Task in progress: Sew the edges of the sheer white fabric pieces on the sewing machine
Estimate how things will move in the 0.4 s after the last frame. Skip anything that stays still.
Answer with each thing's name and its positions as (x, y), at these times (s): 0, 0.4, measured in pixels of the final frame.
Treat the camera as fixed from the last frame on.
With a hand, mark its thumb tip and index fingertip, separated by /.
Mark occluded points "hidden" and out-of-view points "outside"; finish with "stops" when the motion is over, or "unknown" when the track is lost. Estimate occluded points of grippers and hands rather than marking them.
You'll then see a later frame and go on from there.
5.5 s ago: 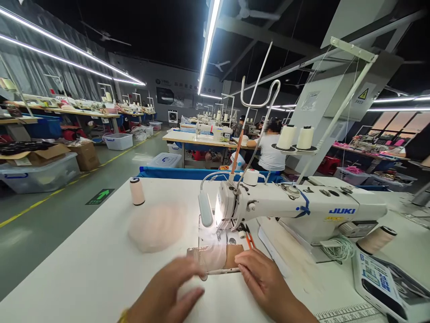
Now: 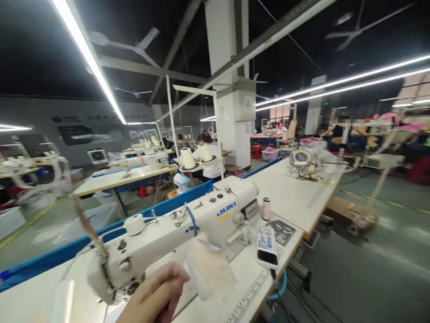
left hand: (182, 260)/(186, 273) (182, 209)/(183, 214)

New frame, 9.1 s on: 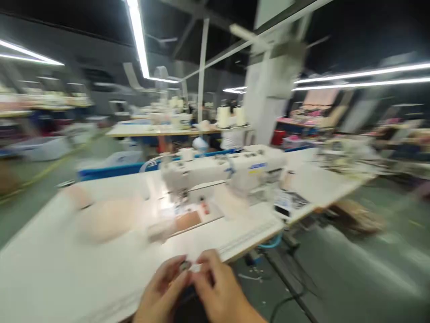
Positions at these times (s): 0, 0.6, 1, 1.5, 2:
orange thread snips: (204, 206) (204, 206) (204, 206) (204, 206) (200, 218)
small metal bobbin: (185, 266) (172, 298) (171, 303) (157, 318) outside
left hand: (191, 262)/(183, 256) (175, 297)/(179, 282) (175, 303)/(179, 290) (156, 316)/(156, 305) outside/(104, 319)
right hand: (189, 276)/(188, 269) (187, 261)/(190, 271) (186, 259)/(189, 270) (176, 259)/(179, 265) (194, 221)/(197, 216)

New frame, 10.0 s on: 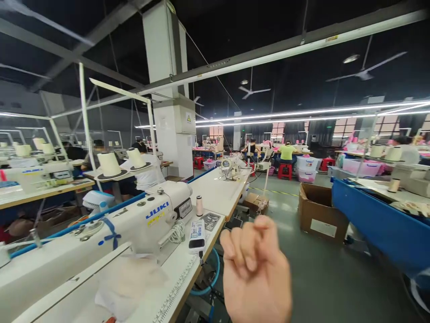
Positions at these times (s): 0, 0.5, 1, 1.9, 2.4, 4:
right hand: (268, 235)/(249, 235) (173, 263)/(187, 247) outside/(106, 317) outside outside outside

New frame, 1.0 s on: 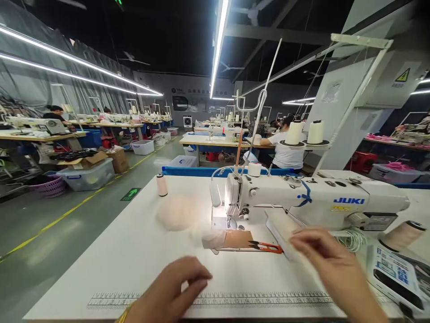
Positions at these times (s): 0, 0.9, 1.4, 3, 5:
sheer white fabric piece: hidden hidden (191, 214) (232, 260) (282, 300)
left hand: (205, 281)/(208, 285) (205, 221)/(197, 225) (199, 209)/(195, 217) (232, 235)/(226, 243) (251, 240)/(247, 245)
right hand: (298, 238)/(301, 238) (224, 228)/(233, 236) (225, 250)/(226, 258) (247, 249)/(244, 245) (276, 261)/(270, 266)

